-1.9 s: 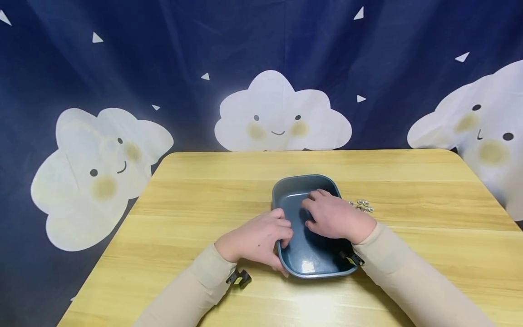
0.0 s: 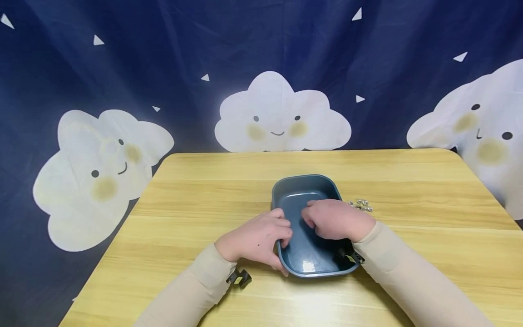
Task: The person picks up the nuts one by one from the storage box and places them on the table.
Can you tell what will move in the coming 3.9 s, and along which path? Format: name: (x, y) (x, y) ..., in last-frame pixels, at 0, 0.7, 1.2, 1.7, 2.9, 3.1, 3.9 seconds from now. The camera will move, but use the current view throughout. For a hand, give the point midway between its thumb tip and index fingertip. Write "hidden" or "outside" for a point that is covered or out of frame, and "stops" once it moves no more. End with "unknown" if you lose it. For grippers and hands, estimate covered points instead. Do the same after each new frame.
small metal nut: (311, 226) (321, 215) (335, 198) (348, 199) hidden hidden hidden
right hand: (317, 225) (325, 212) (337, 198) (351, 197) (349, 187) (348, 188) (336, 203)

